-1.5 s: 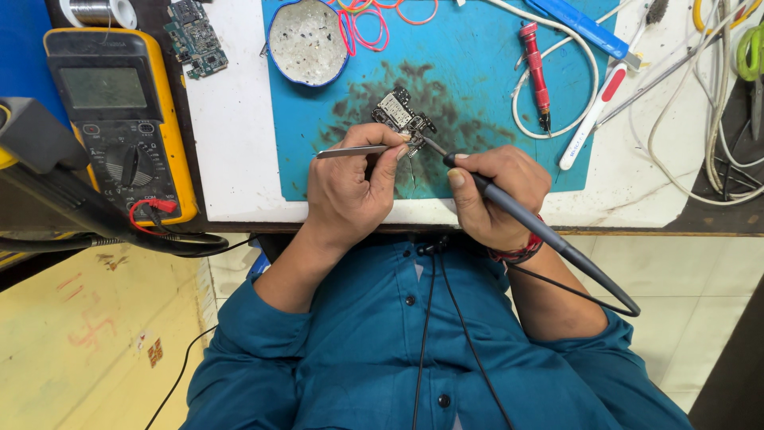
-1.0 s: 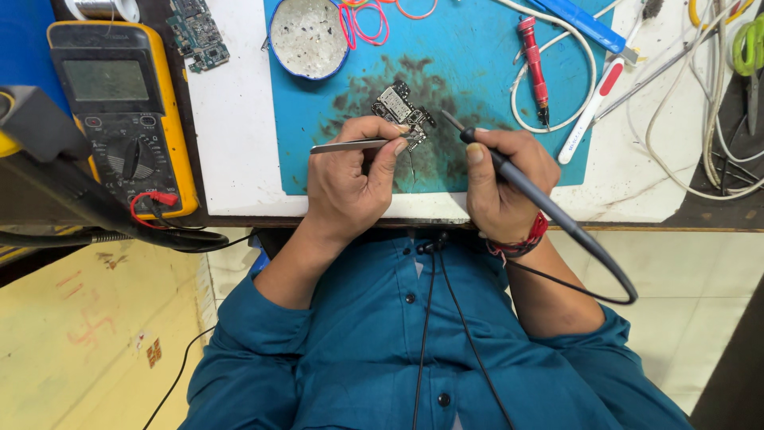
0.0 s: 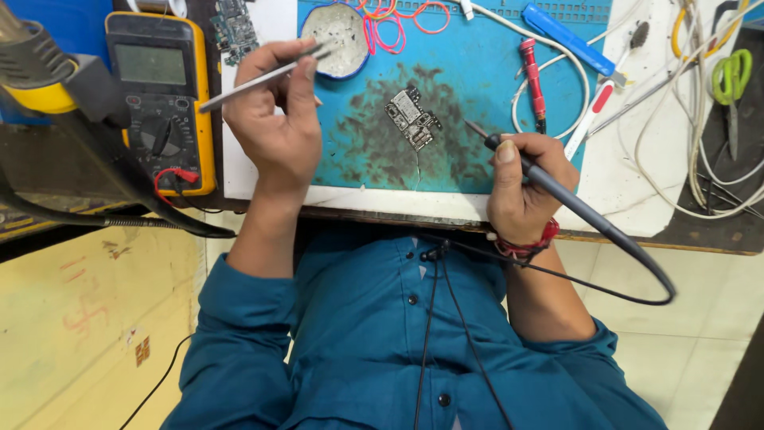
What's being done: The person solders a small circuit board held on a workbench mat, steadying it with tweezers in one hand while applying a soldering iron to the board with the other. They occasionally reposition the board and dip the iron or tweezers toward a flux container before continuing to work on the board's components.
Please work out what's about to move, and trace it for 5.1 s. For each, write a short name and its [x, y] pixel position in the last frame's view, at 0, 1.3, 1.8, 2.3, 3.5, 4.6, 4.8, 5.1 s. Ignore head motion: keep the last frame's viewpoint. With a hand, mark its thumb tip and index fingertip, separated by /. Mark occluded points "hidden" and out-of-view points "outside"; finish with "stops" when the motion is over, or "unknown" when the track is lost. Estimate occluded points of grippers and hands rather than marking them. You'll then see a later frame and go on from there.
metal tweezers: [267, 78] [291, 74] [287, 76] [286, 71] [355, 124] [371, 126] stops
grey soldering iron: [549, 184] [527, 181] [520, 183] [519, 182] [535, 171] [529, 171] [529, 171] [525, 177]
left hand: [313, 64]/[305, 52] [327, 61]/[322, 54] [323, 61]/[319, 58] [323, 59]/[316, 53] [394, 120]/[386, 113] [409, 121]/[405, 112] stops
right hand: [504, 140]/[505, 140] [480, 136]/[488, 131] [474, 138]/[485, 132] [474, 139]/[485, 133] [483, 136]/[492, 125] [481, 135]/[483, 132] [481, 136]/[484, 132] [476, 144]/[477, 140]

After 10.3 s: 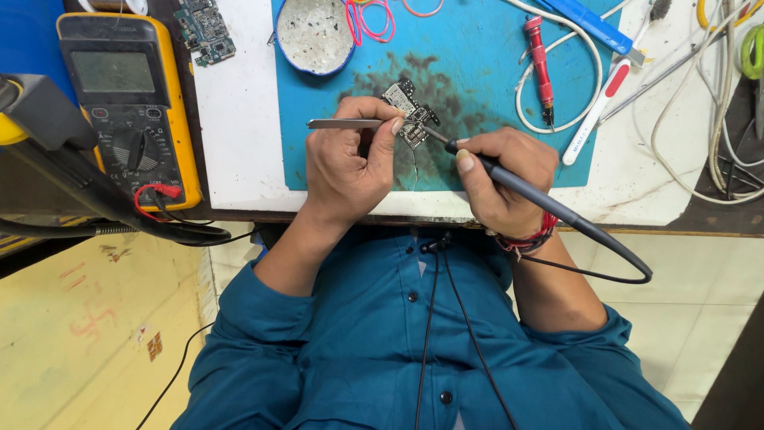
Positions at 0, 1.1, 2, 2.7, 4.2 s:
right hand: [462, 151]/[465, 144] [460, 149]/[463, 143] [459, 148]/[463, 139] [465, 150]/[473, 146] [461, 152]/[480, 136]

